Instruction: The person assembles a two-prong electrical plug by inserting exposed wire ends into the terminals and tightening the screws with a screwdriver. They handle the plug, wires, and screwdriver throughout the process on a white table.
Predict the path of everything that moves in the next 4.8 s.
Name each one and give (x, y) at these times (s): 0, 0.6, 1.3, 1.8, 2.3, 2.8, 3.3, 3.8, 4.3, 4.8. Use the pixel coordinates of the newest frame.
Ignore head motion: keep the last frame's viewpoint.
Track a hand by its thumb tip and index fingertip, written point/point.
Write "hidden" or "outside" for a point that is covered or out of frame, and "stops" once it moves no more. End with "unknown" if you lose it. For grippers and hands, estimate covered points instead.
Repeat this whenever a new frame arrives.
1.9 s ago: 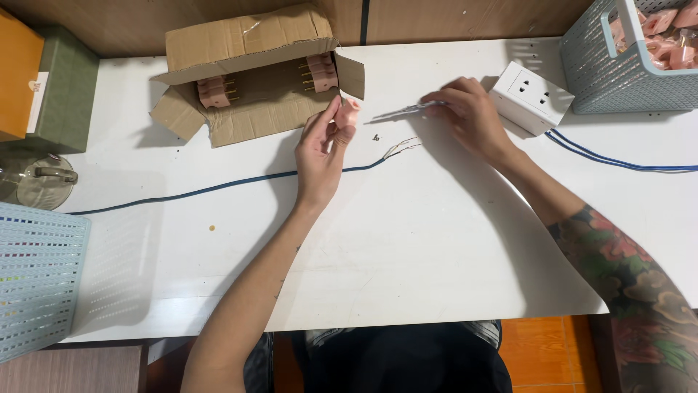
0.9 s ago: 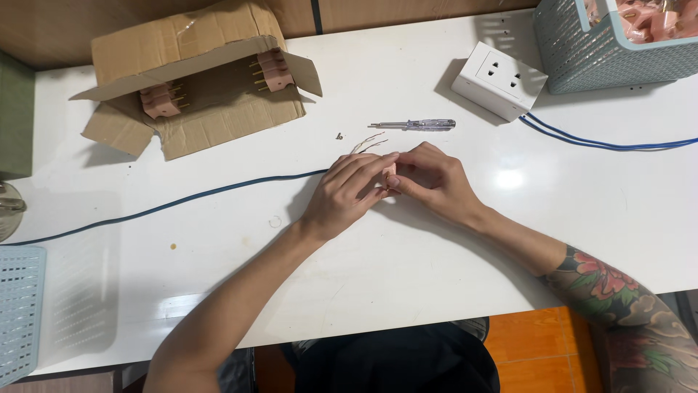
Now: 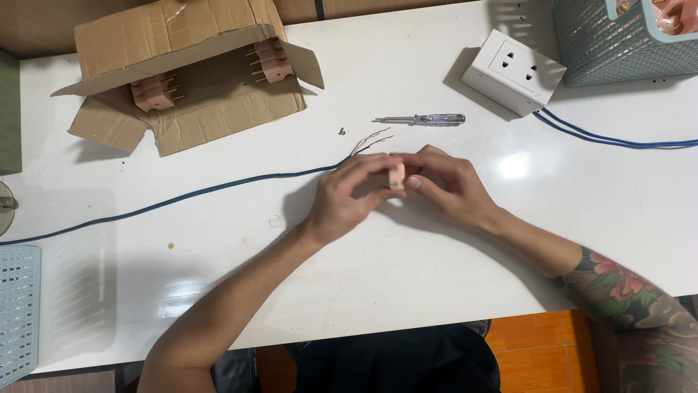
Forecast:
clear-handled screwdriver: (419, 119) (419, 119) (419, 119) (419, 119) (419, 119) (419, 119) (419, 119) (413, 117) (453, 102) (460, 153)
pink plug body with brass prongs: (398, 176) (404, 171) (407, 184) (425, 138) (425, 139) (421, 149) (401, 165) (385, 166) (391, 171) (389, 176)
pink plug cover: (394, 176) (398, 171) (397, 183) (381, 157) (330, 119) (356, 108) stops
left hand: (400, 192)/(397, 160) (404, 202)/(394, 153) (399, 204)/(396, 171) (379, 172)/(381, 132) (349, 139)/(325, 106) (367, 130)/(358, 108) (426, 178)/(396, 158) (395, 181)/(391, 147) (403, 180)/(396, 157) (396, 182)/(389, 166)
right hand: (408, 179)/(398, 158) (400, 191)/(402, 150) (408, 202)/(398, 163) (426, 161)/(426, 111) (419, 164)/(430, 120) (419, 173)/(427, 132) (404, 186)/(413, 146) (437, 127)/(433, 110) (468, 115)/(477, 103) (487, 157)/(487, 143)

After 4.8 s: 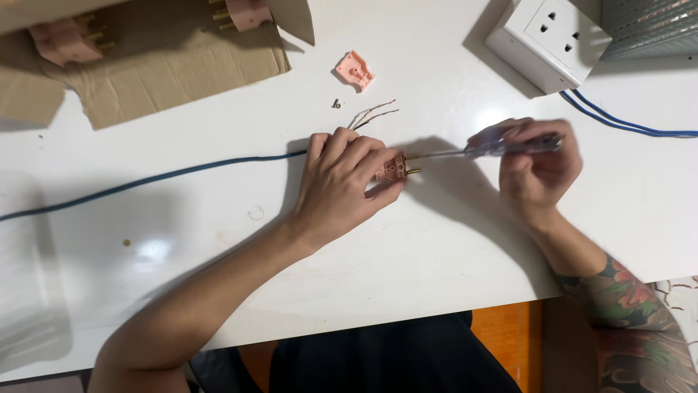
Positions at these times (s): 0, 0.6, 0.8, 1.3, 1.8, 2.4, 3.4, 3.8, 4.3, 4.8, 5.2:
clear-handled screwdriver: (485, 150) (465, 163) (463, 168) (426, 165) (427, 164) (426, 169) (437, 184) (436, 189) (461, 68) (430, 84) (425, 81)
left hand: (401, 175)/(394, 156) (400, 166)/(386, 156) (400, 165)/(391, 152) (399, 176)/(381, 167) (400, 172)/(388, 164) (402, 176)/(381, 179) (405, 181)/(398, 167) (403, 185)/(399, 164) (404, 186)/(400, 142) (401, 190)/(401, 146) (398, 187)/(398, 151)
right hand: (520, 160)/(516, 137) (481, 172)/(487, 156) (479, 181)/(483, 161) (436, 200)/(450, 160) (451, 174)/(441, 153) (453, 186)/(436, 146) (453, 173)/(429, 164) (444, 199)/(422, 171) (485, 99)/(490, 76) (449, 112)/(444, 88) (446, 111)/(441, 86)

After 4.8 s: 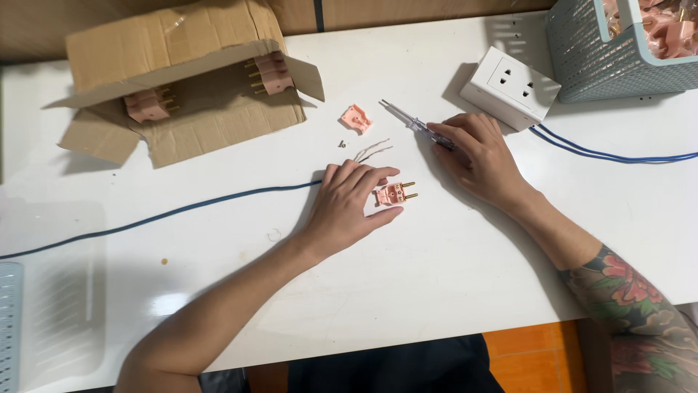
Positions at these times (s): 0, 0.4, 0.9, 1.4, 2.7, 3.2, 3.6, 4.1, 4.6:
small pink retaining clamp: (398, 193) (398, 193) (398, 193) (397, 192) (397, 193) (398, 191) (405, 184) (414, 149) (412, 148)
left hand: (400, 210)/(397, 171) (397, 208)/(395, 177) (398, 208)/(392, 182) stops
right hand: (437, 147)/(430, 127) (434, 145)/(428, 126) (435, 147)/(428, 128) (435, 146)/(426, 127) (412, 198)/(411, 174) (400, 201)/(400, 183) (409, 195)/(409, 172) (415, 157)/(417, 138) (431, 145)/(441, 120)

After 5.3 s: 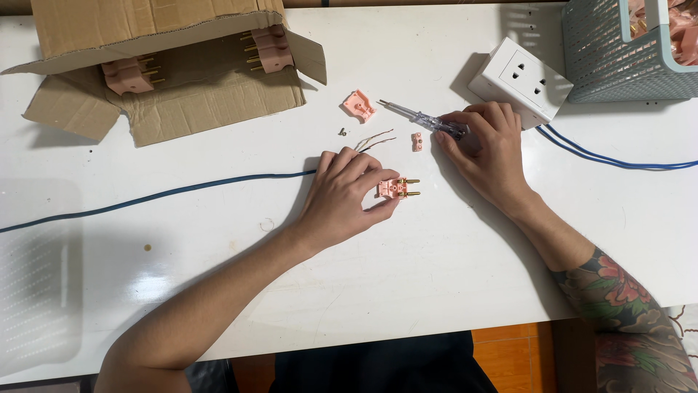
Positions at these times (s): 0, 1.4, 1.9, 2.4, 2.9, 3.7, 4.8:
clear-handled screwdriver: (422, 119) (422, 118) (423, 118) (423, 118) (422, 115) (419, 120) (453, 156)
right hand: (437, 132)/(446, 118) (437, 132)/(445, 118) (438, 132)/(445, 118) (437, 132)/(446, 119) (437, 135)/(445, 111) (439, 132)/(442, 119) (473, 153)/(480, 141)

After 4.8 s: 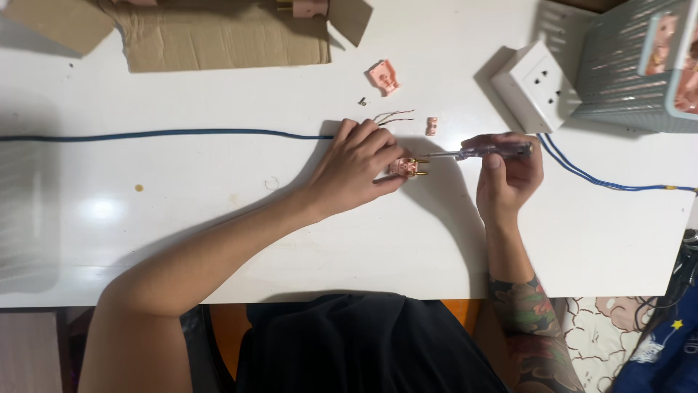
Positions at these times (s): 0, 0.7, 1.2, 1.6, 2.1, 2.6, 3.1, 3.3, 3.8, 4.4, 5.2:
clear-handled screwdriver: (471, 153) (462, 163) (446, 158) (449, 159) (449, 162) (451, 162) (455, 174) (454, 173) (453, 173) (450, 177) (444, 176)
right hand: (489, 154)/(495, 142) (464, 173)/(489, 159) (459, 172)/(484, 149) (467, 170)/(483, 150) (474, 176)/(487, 152) (481, 169)/(490, 149) (479, 185)/(497, 166) (475, 185)/(496, 170) (470, 185)/(494, 171) (462, 188)/(492, 183) (467, 187)/(475, 163)

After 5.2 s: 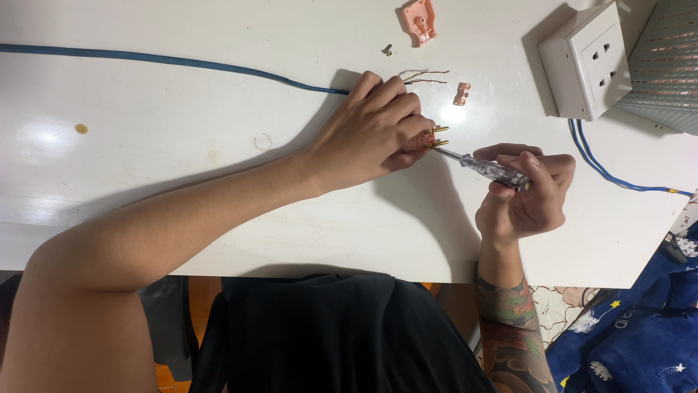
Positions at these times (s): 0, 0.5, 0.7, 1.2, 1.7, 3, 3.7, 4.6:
clear-handled screwdriver: (480, 166) (478, 165) (478, 166) (480, 166) (479, 165) (483, 164) (519, 142) (487, 153)
right hand: (507, 184)/(524, 156) (512, 181)/(540, 155) (506, 188)/(518, 160) (510, 185)/(528, 157) (516, 184)/(528, 158) (517, 180)/(545, 151) (558, 152)/(581, 152) (510, 164)/(523, 163)

